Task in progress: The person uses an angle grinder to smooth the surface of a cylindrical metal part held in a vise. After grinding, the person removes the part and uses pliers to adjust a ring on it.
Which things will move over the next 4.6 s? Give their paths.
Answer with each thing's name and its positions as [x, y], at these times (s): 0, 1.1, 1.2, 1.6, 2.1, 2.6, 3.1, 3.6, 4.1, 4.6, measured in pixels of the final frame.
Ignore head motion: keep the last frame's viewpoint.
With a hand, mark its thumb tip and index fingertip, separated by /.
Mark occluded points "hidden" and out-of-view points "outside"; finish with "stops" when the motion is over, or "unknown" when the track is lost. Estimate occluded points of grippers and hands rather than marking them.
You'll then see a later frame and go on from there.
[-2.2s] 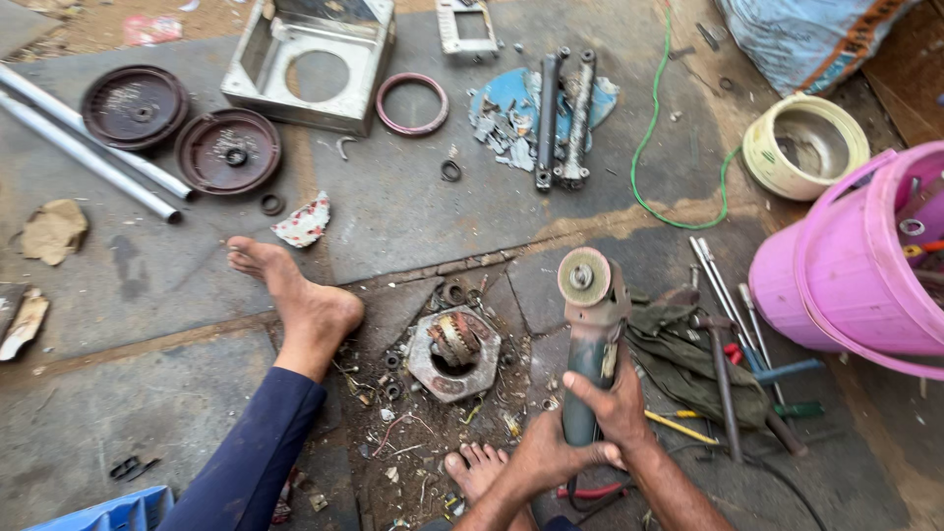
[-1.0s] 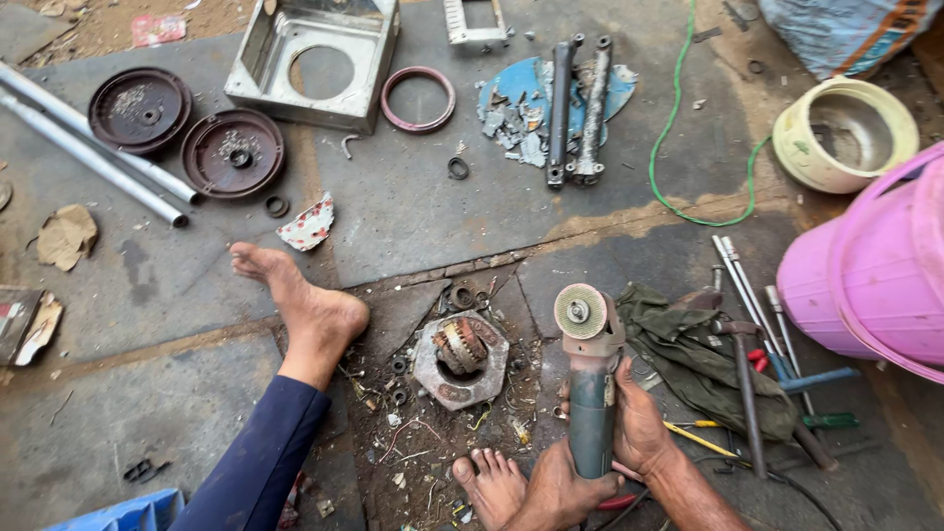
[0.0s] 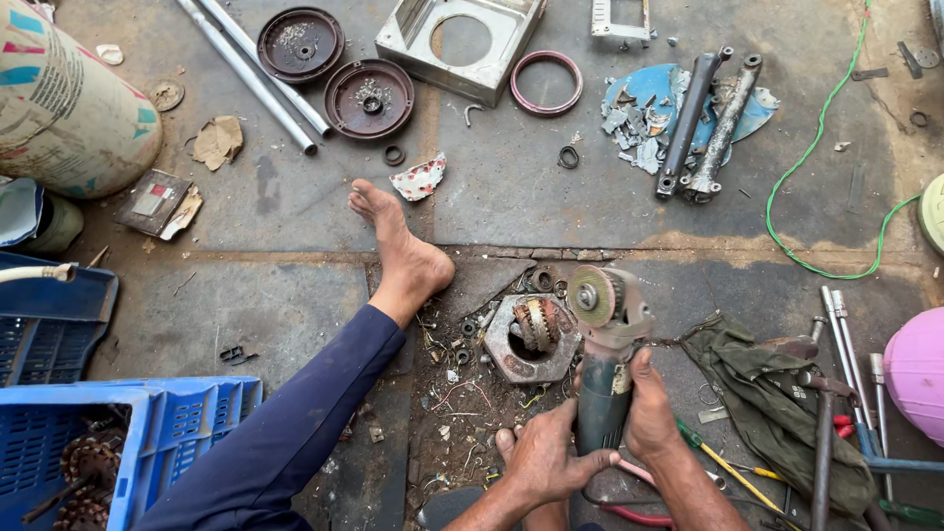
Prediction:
angle grinder: [608, 366] [624, 385] [623, 384] [620, 388] [616, 379] [626, 371] [620, 385] [620, 369] [623, 381] [622, 384]
left hand: [618, 461]/[583, 422] [545, 355]/[535, 295] [545, 355]/[535, 294] [548, 363]/[531, 291] [637, 479]/[587, 404] [643, 466]/[619, 413] [637, 477]/[613, 425] [636, 467]/[615, 416] [617, 491]/[589, 434] [635, 483]/[608, 431]
right hand: [650, 347]/[593, 350] [655, 361]/[612, 373] [658, 365]/[614, 373] [653, 365]/[608, 376] [651, 356]/[603, 369] [668, 363]/[610, 367] [657, 369]/[612, 370] [655, 351]/[604, 365] [623, 369]/[614, 370] [662, 370]/[613, 368]

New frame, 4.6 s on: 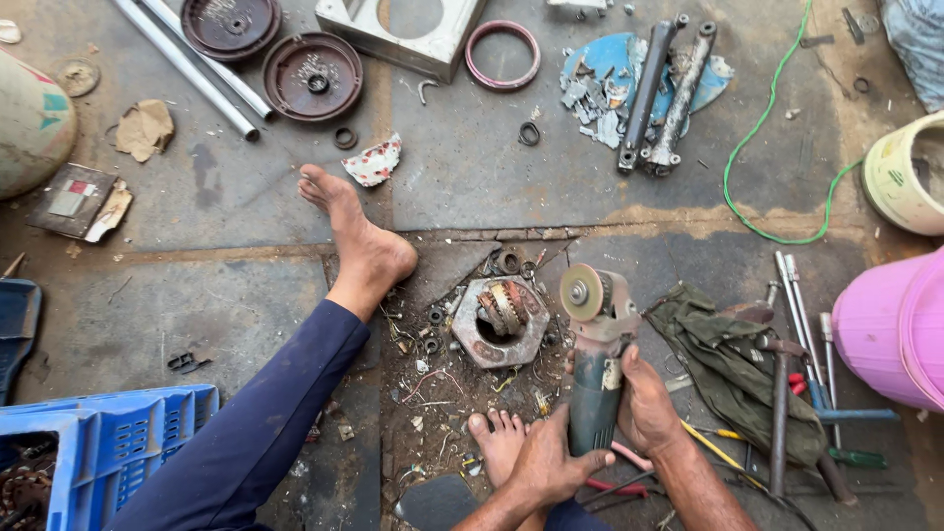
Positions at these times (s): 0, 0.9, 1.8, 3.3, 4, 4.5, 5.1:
angle grinder: [597, 363] [606, 354] [589, 347] stops
left hand: [612, 461]/[585, 409] [532, 366]/[484, 327] [521, 341]/[490, 290] stops
right hand: [637, 347]/[588, 347] [585, 354]/[597, 332] [569, 341]/[598, 318] [560, 343]/[590, 321] [560, 346]/[588, 326] [559, 345]/[594, 322] [559, 347]/[597, 320]

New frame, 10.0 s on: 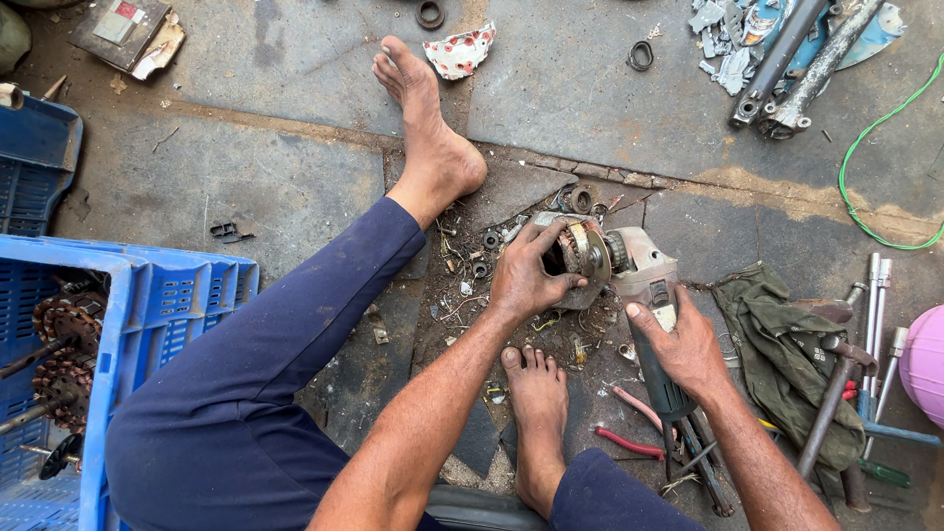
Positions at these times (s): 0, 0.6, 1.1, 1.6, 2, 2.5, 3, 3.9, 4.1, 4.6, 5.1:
angle grinder: [653, 313] [655, 315] [658, 319] [657, 321] [657, 323] [658, 326] [679, 344] [677, 343] [678, 343] [674, 343] [669, 331]
right hand: [632, 310]/[679, 288] [635, 313]/[681, 291] [636, 317]/[672, 295] [634, 317]/[676, 292] [634, 318]/[680, 294] [636, 323]/[683, 298] [669, 331]/[678, 307] [660, 333]/[688, 317] [663, 335]/[688, 320] [658, 333]/[687, 316] [646, 324]/[677, 302]

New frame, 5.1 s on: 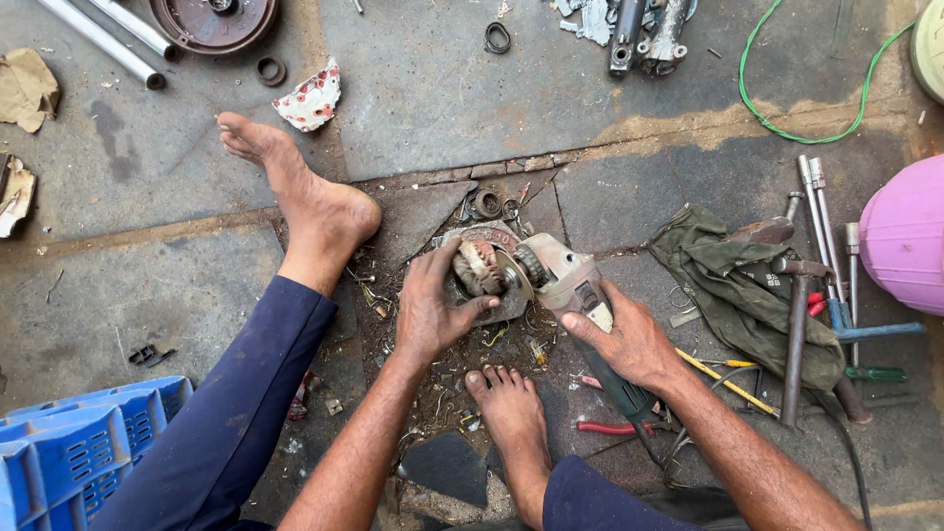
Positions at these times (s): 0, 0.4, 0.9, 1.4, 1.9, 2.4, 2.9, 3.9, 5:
angle grinder: [593, 316] [587, 307] [586, 307] [581, 302] [579, 300] [578, 298] [580, 296] [580, 298] [584, 309]
right hand: [563, 320]/[599, 280] [565, 312]/[588, 278] [561, 308]/[591, 271] [554, 303]/[593, 266] [550, 299]/[592, 265] [549, 298]/[579, 266] [550, 299]/[588, 263] [551, 303]/[583, 269] [555, 315]/[587, 277]

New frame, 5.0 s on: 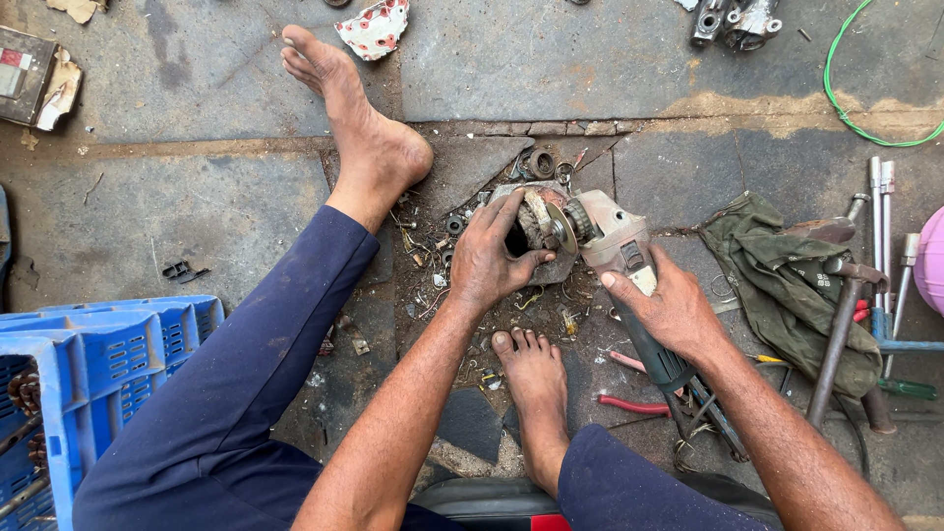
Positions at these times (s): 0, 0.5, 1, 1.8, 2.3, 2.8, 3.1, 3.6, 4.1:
right hand: [608, 281]/[641, 248] [606, 283]/[643, 250] [605, 288]/[646, 253] [605, 291]/[647, 259] [601, 281]/[640, 249] [604, 292]/[650, 257] stops

